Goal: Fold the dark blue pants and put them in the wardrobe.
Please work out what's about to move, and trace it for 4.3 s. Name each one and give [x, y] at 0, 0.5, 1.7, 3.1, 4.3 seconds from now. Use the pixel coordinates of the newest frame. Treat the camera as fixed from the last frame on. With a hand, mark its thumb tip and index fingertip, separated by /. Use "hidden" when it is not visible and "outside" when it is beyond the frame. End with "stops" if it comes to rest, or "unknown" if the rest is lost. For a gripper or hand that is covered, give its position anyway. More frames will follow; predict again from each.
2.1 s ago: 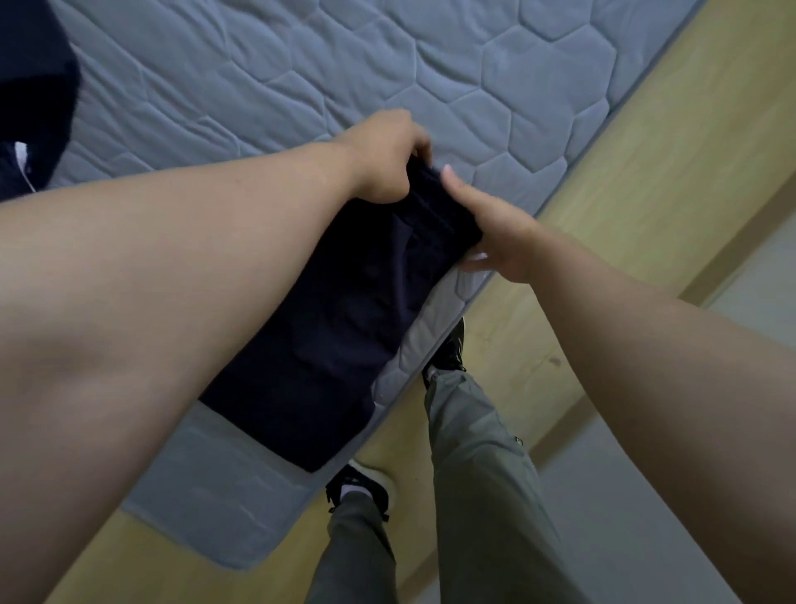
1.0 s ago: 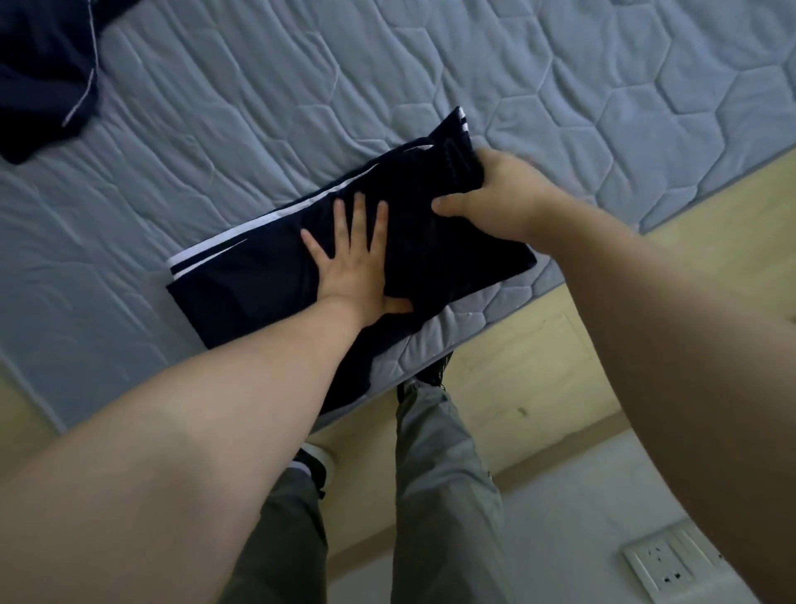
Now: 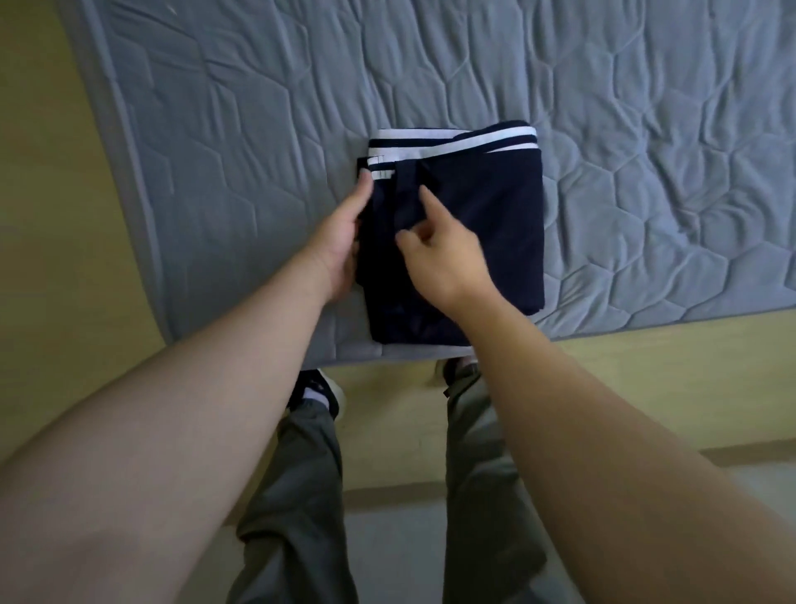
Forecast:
left hand: [378, 172]/[404, 204] [423, 223]/[398, 231] unknown
right hand: [405, 230]/[428, 185] [505, 192]/[514, 214] unknown

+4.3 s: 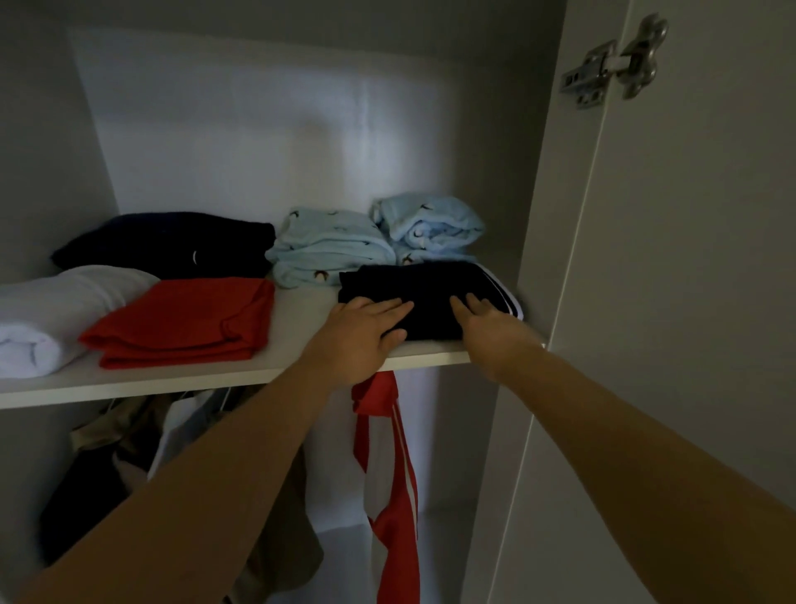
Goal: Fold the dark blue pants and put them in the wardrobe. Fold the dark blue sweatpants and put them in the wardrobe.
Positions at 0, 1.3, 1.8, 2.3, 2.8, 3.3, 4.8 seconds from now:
dark blue pants with white stripes: [427, 296] [502, 366] hidden hidden hidden hidden hidden
left hand: [402, 327]/[410, 296] outside unknown
right hand: [480, 341]/[457, 289] outside unknown

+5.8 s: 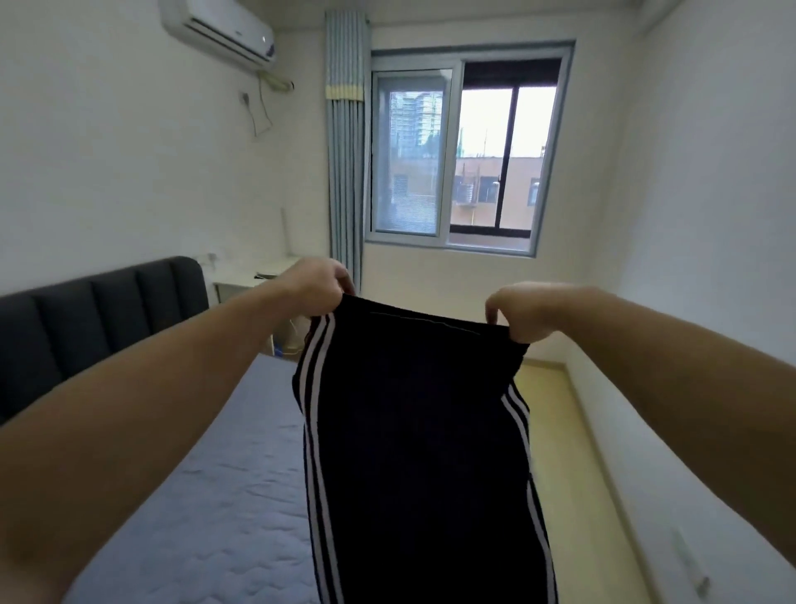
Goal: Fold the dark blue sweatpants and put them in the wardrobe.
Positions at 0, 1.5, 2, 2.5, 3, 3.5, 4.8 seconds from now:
dark blue sweatpants with white stripes: [417, 461] [422, 419] [431, 421] [425, 417] [418, 410] [424, 433] [444, 390]
left hand: [328, 295]/[352, 302] [338, 255]/[348, 263] [363, 266]/[376, 260] [387, 263]/[395, 260] [428, 267]/[423, 261] [406, 303]/[417, 285] [436, 250]/[440, 249]
right hand: [517, 330]/[498, 323] [502, 271]/[487, 283] [500, 282]/[497, 279] [473, 305]/[434, 306] [432, 276]/[432, 273] [445, 302]/[457, 307] [464, 263]/[465, 255]

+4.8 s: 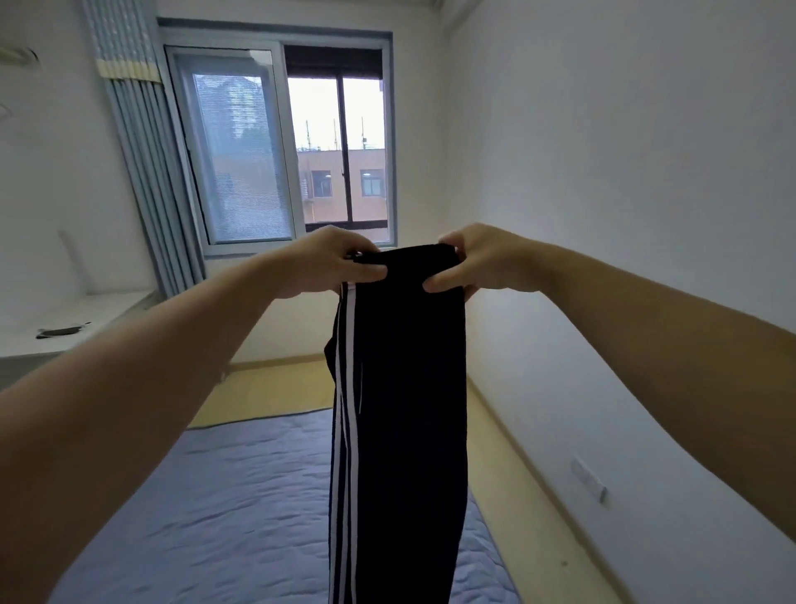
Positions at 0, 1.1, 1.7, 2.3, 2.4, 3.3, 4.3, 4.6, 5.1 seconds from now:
dark blue sweatpants with white stripes: [400, 436] [458, 297] [466, 377] outside outside [462, 580] [442, 581] [447, 580] [452, 577]
left hand: [386, 274]/[386, 271] [416, 243]/[416, 231] [443, 399]/[442, 389] outside outside outside outside outside outside
right hand: [429, 287]/[425, 275] [441, 238]/[447, 230] [475, 393]/[466, 392] outside outside [488, 568]/[487, 571] [447, 507]/[450, 510] [463, 503]/[465, 505] [459, 511]/[469, 506]

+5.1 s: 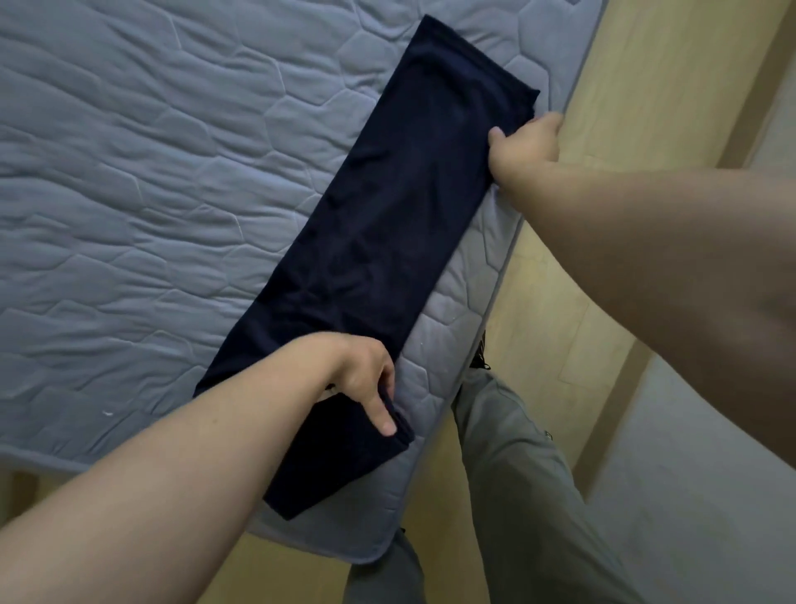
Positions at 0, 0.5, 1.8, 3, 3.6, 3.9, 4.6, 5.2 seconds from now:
dark blue sweatpants with white stripes: [367, 262] [395, 245] [433, 178] [390, 209] [380, 221] [380, 224] [385, 226] [384, 214]
left hand: [394, 434]/[389, 403] [453, 138]/[483, 121] [440, 178]/[419, 145] [270, 347]/[281, 344] [275, 332]/[268, 336] [263, 332]/[256, 334] [217, 313]/[222, 305] [236, 298]/[237, 286]
right hand: [502, 123]/[537, 122] [490, 144]/[495, 147] [443, 45]/[479, 60] [370, 302]/[385, 287] [338, 396]/[338, 385] [354, 400]/[353, 388] [341, 398]/[344, 386] [342, 347]/[352, 347]

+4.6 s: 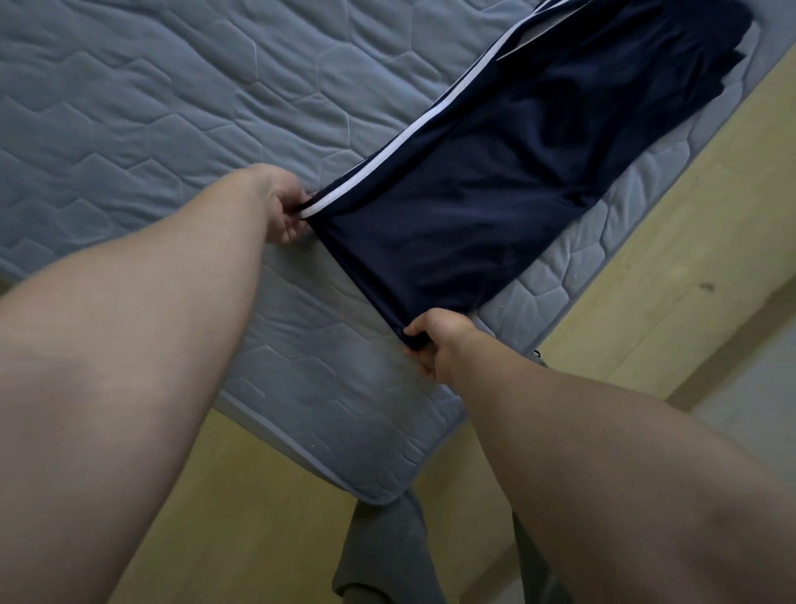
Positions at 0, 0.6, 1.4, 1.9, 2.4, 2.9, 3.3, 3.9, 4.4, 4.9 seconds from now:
dark blue sweatpants with white stripes: [522, 162] [522, 150] [427, 283] [381, 340] [392, 330] [444, 249] [458, 223] [311, 437] hidden hidden
left hand: [302, 214]/[314, 205] [329, 203]/[331, 191] [318, 333]/[309, 316] [279, 352]/[313, 338] [279, 369]/[327, 369] [398, 201]/[395, 183] [449, 142]/[438, 140] [161, 548]/[198, 417] unknown
right hand: [406, 337]/[409, 328] [425, 285]/[428, 290] [418, 394]/[444, 389] [415, 424]/[407, 390] [389, 448]/[379, 428] [529, 249]/[533, 235] [537, 194]/[550, 205] [438, 578]/[424, 401] unknown

